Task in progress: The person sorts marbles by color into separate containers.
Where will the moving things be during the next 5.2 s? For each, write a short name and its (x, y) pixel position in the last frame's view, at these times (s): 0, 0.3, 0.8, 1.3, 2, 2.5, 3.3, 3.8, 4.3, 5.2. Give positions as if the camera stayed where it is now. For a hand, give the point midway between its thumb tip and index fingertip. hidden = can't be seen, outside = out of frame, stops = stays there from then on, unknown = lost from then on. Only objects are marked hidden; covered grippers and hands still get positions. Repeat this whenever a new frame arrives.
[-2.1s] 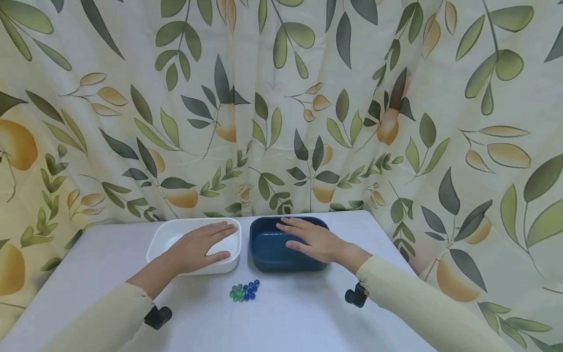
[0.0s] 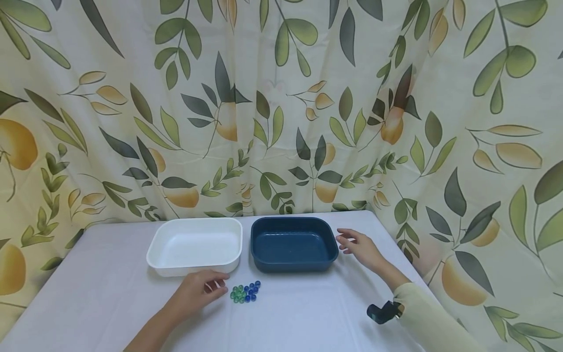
green glass marble: (232, 294) (232, 294) (232, 294) (232, 294) (232, 293) (232, 293) (231, 290) (235, 279) (240, 265) (254, 248)
left hand: (239, 283) (239, 287) (242, 290) (243, 291) (245, 293) (244, 293) (243, 291) (246, 280) (250, 265) (265, 247)

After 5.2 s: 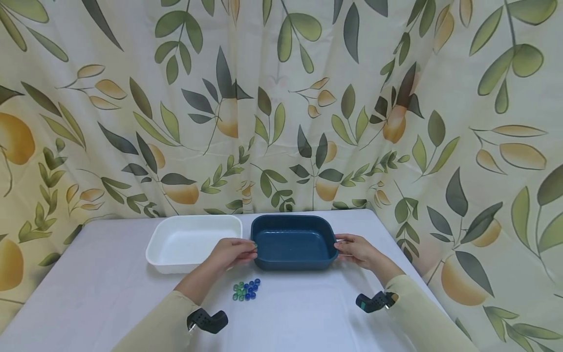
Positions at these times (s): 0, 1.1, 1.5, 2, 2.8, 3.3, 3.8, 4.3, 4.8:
green glass marble: (256, 247) (260, 236) (262, 235) (319, 252) stops
left hand: (265, 245) (269, 235) (269, 233) (267, 235) (254, 252) (246, 270) (243, 281) (246, 285) (247, 287)

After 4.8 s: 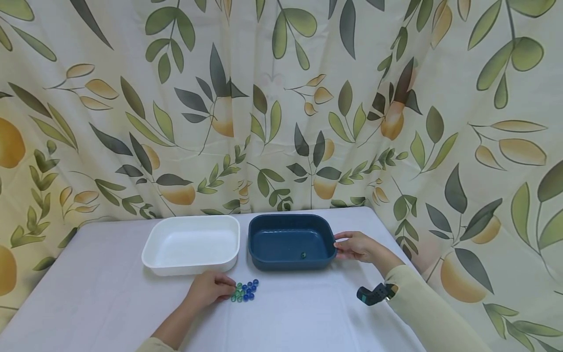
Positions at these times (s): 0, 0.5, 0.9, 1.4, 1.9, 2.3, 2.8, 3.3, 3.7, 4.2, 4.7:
green glass marble: (235, 287) (234, 287) (233, 285) (234, 282) (240, 276) (249, 271) (260, 255) (266, 246) (267, 240) (284, 242) (310, 244)
left hand: (245, 288) (243, 287) (242, 285) (243, 281) (250, 276) (260, 270) (272, 254) (276, 244) (277, 239) stops

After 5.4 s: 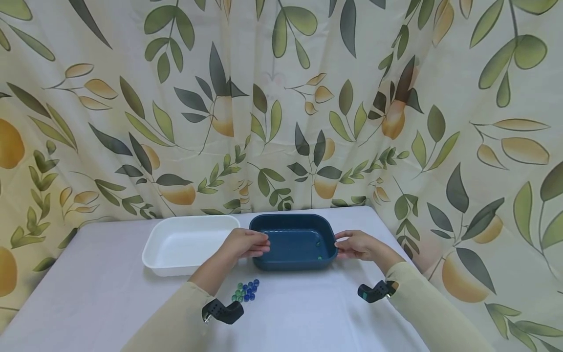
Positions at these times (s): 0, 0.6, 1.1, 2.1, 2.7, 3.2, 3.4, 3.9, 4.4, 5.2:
green glass marble: (234, 298) (234, 298) (234, 298) (234, 297) (235, 297) (235, 296) (234, 295) (231, 291) (238, 282) (256, 256)
left hand: (278, 238) (261, 255) (246, 271) (243, 296) (244, 298) (244, 297) (243, 296) (241, 293) (246, 284) (267, 257)

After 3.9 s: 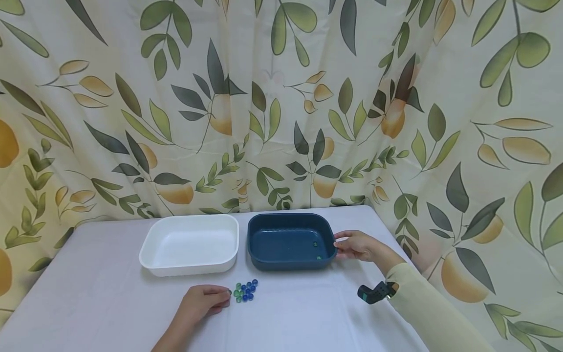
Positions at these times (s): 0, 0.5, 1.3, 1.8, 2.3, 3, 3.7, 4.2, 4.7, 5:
green glass marble: (230, 292) (236, 283) (255, 258) (267, 249) (275, 247) (281, 249) (270, 242) stops
left hand: (239, 293) (245, 284) (266, 257) (279, 248) (285, 246) (293, 248) (292, 247) (289, 244) (268, 249) (249, 265)

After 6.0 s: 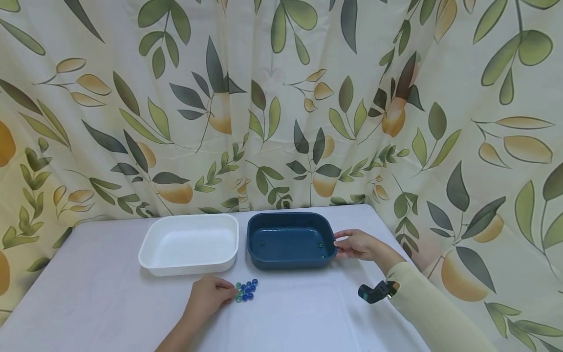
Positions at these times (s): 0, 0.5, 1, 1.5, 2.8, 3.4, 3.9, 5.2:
green glass marble: (237, 291) (237, 292) (236, 292) (234, 287) (250, 251) (250, 239) (252, 234) (282, 232)
left hand: (245, 290) (246, 292) (245, 291) (243, 288) (260, 249) (259, 237) (261, 233) (259, 230)

